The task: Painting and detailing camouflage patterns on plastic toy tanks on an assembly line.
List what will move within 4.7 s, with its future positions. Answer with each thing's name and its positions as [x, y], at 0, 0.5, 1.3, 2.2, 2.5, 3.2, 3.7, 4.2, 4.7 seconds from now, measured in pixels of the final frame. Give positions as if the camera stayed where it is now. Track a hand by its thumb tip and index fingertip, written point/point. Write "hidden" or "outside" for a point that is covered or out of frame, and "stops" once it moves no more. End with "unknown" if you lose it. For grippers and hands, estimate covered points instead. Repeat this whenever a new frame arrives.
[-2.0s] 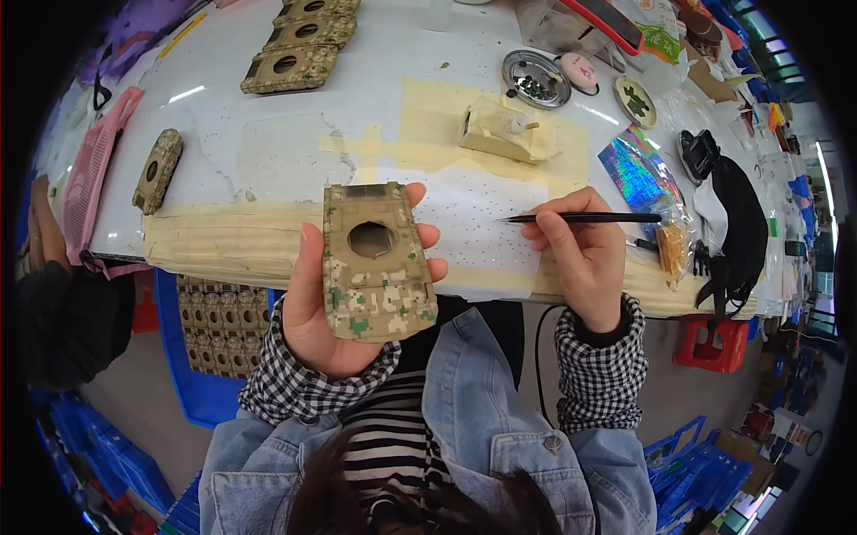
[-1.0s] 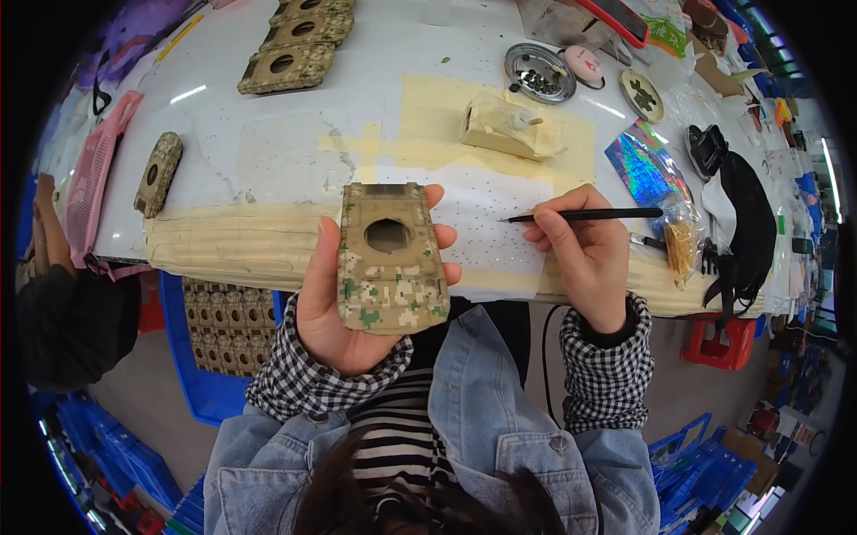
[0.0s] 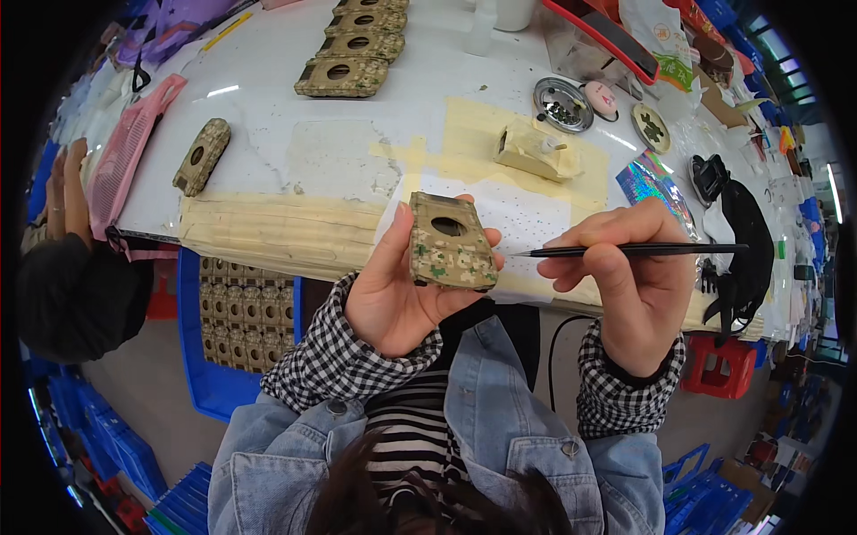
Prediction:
camouflage toy tank hull: [451, 242] [451, 247] [450, 249] [451, 249] [451, 249] [451, 251] [451, 250] [450, 250] [349, 251]
black tweezers: [627, 250] [585, 245] [571, 249] [572, 255] [573, 255] [571, 253] [570, 252] [572, 252] [644, 285]
right hand: [592, 250]/[590, 240] [511, 253]/[515, 239] [494, 259]/[500, 244] stops

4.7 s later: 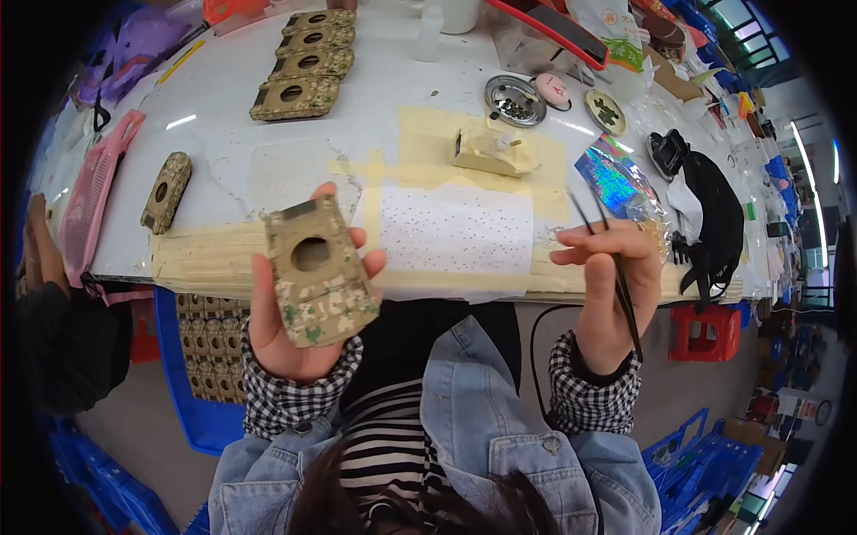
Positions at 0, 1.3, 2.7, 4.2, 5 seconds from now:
camouflage toy tank hull: [319, 272] [234, 227] stops
black tweezers: [613, 267] [676, 296] [656, 476] hidden [647, 460]
waffle in clear wrapper: hidden [671, 246] [502, 503] [497, 512] [477, 490]
left hand: [241, 254]/[322, 196] [242, 291]/[172, 256] [427, 513]/[445, 522] [436, 507]/[445, 513] [418, 487]/[450, 475]
right hand: [613, 257]/[597, 238] [654, 257]/[687, 271] [589, 534]/[558, 490] outside/[549, 525] [569, 501]/[589, 480]

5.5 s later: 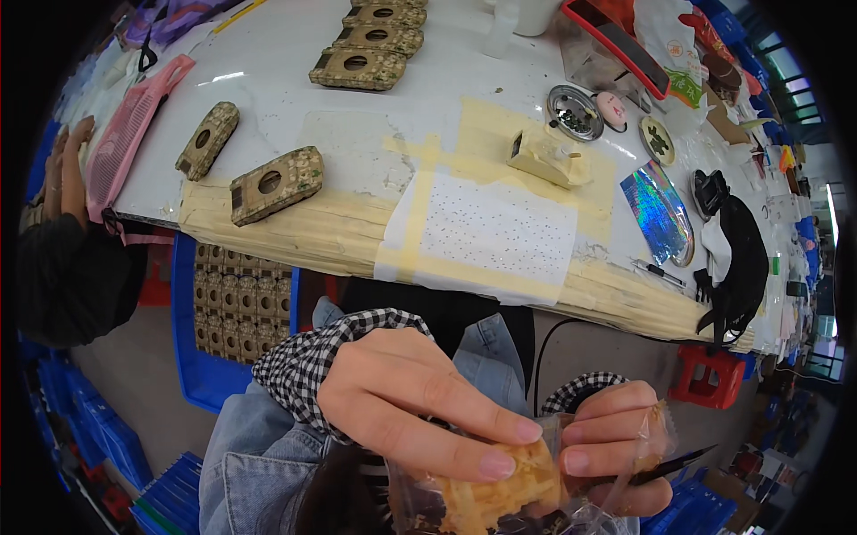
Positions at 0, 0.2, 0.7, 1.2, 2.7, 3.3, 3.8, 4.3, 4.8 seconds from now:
black tweezers: [649, 475] [651, 466] [638, 373] [638, 426] [669, 518] [674, 453] [705, 326] [706, 318] [708, 358]
waffle in clear wrapper: [499, 484] [505, 470] [528, 330] [513, 441] [521, 499] [568, 455] [687, 266] stops
left hand: [463, 465]/[480, 459] [469, 444]/[485, 426] [504, 347]/[504, 277] [465, 419]/[480, 406] [432, 516]/[449, 523] [458, 489]/[479, 433] [212, 483]/[359, 496] [289, 240]/[246, 197] [299, 243]/[243, 158]
right hand: [555, 514]/[591, 473] [507, 491]/[602, 465] [537, 382]/[607, 366] [542, 423]/[596, 427] outside/[572, 524] [657, 478]/[615, 444] [702, 292]/[705, 301] [709, 291]/[707, 300] [729, 332]/[722, 327]

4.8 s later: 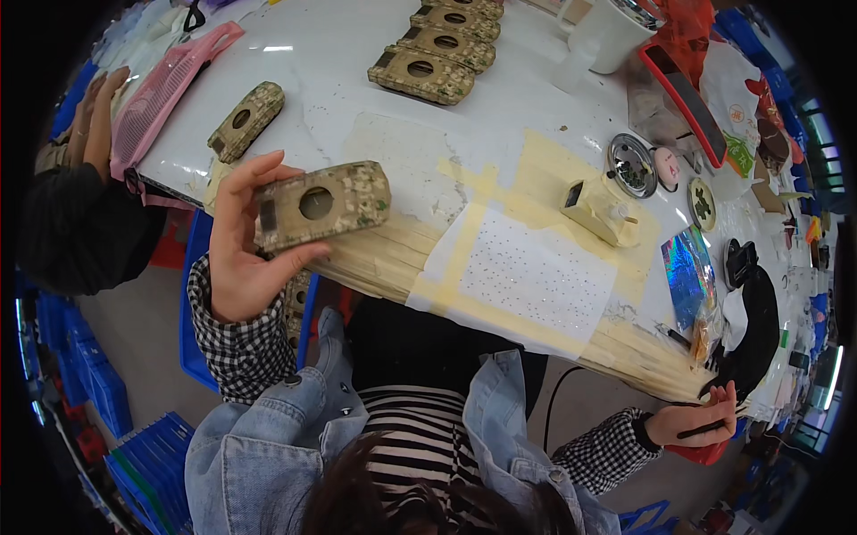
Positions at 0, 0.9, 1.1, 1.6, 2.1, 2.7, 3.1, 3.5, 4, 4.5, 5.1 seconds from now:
camouflage toy tank hull: [323, 206] [484, 299] [490, 292] [500, 290] [508, 294] [498, 286] [500, 283] [506, 287] stops
black tweezers: [706, 427] [669, 326] [656, 276] [680, 306] [641, 347] [664, 301] [648, 259] [617, 380] [627, 395] [624, 394] [615, 392]
thin needle applicator with tape grip: [628, 219] [628, 219] [628, 219] [665, 238] [586, 315] [652, 224] [646, 226] [638, 228] stops
left hand: [329, 257]/[281, 156] [409, 249]/[513, 238] [428, 242]/[519, 241] [440, 240]/[532, 250] [446, 246]/[536, 263] [440, 244]/[532, 257] [443, 242]/[534, 257] [449, 246]/[531, 257] [458, 253]/[531, 255] stops
right hand: [730, 406]/[725, 399] [651, 281]/[662, 278] [640, 232]/[655, 220] [670, 247]/[683, 240] [620, 313]/[612, 294] [673, 231]/[674, 230] [638, 215]/[657, 210] [563, 380]/[617, 314] [559, 370]/[575, 333] [556, 365]/[570, 332] [550, 362]/[565, 332]

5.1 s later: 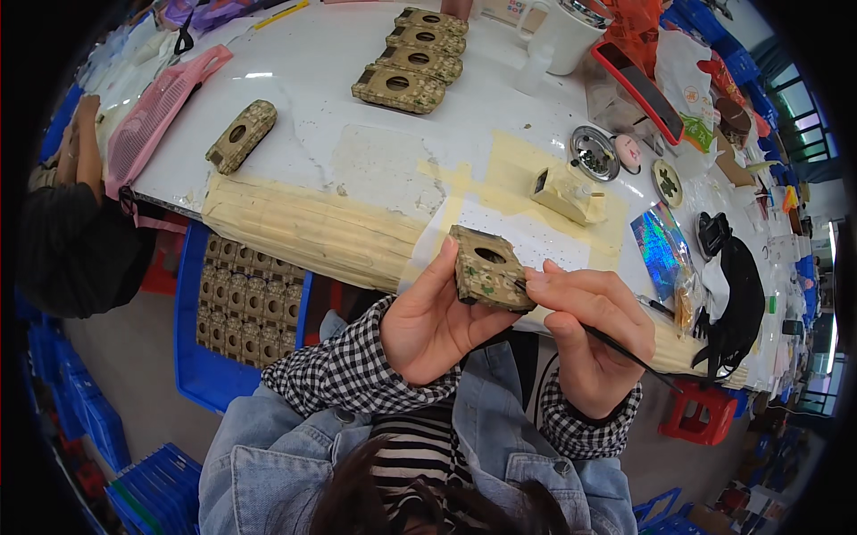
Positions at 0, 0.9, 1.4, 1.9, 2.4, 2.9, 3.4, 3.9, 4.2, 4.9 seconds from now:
camouflage toy tank hull: [491, 269] [490, 269] [480, 269] [479, 264] [491, 269] [489, 272] [487, 273] [484, 273] [471, 272] [456, 281]
black tweezers: [599, 336] [596, 337] [650, 267] [622, 238] [623, 299] [607, 296] [603, 297] [633, 290] [638, 240] [627, 316]
thin needle applicator with tape grip: [596, 195] [596, 195] [596, 195] [598, 191] [573, 273] [554, 271] [548, 272] [584, 255] [614, 185] [591, 181]
left hand: [440, 237]/[506, 235] [437, 240]/[505, 236] [426, 235]/[509, 241] [430, 230]/[510, 235] [439, 237]/[514, 237] [433, 240]/[507, 242] [432, 240]/[504, 241] [436, 242]/[510, 245] [419, 235]/[506, 243] [394, 231]/[500, 230]
right hand: [534, 318]/[543, 287] [529, 322]/[538, 285] [638, 218]/[639, 209] [603, 201]/[612, 194] [579, 275]/[590, 254] [582, 264]/[571, 254] [568, 266]/[565, 253] [619, 243]/[609, 235] [628, 188]/[635, 190] [620, 311]/[629, 266]

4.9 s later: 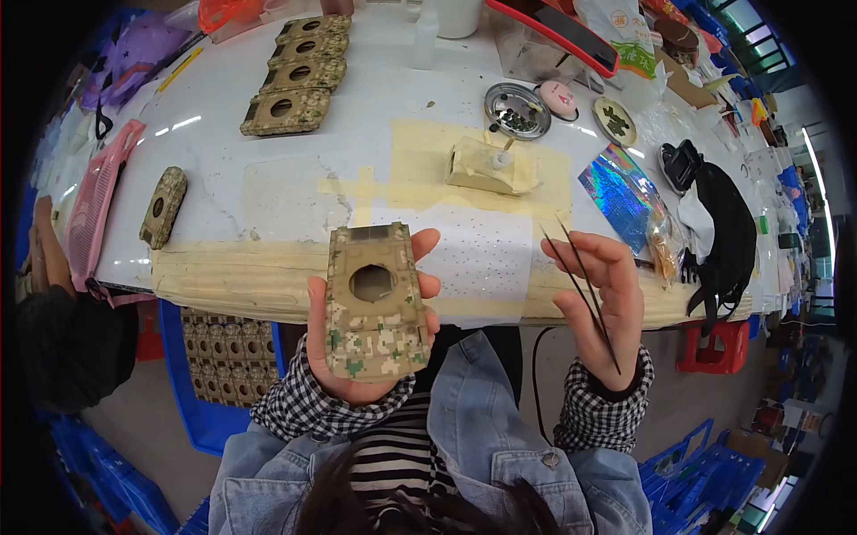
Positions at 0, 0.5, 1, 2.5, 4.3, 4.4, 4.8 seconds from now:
camouflage toy tank hull: [375, 301] [373, 310] [374, 302] [402, 291] [406, 290] [406, 290] hidden
black tweezers: [585, 294] [575, 259] [571, 259] [552, 280] [545, 283] stops
left hand: [296, 269]/[413, 232] [291, 284]/[425, 235] [291, 276]/[424, 233] [343, 266]/[421, 242] stops
right hand: [572, 292]/[578, 232] [535, 257]/[536, 257] [529, 260]/[530, 261] [477, 303]/[477, 287] [466, 307]/[466, 292] stops

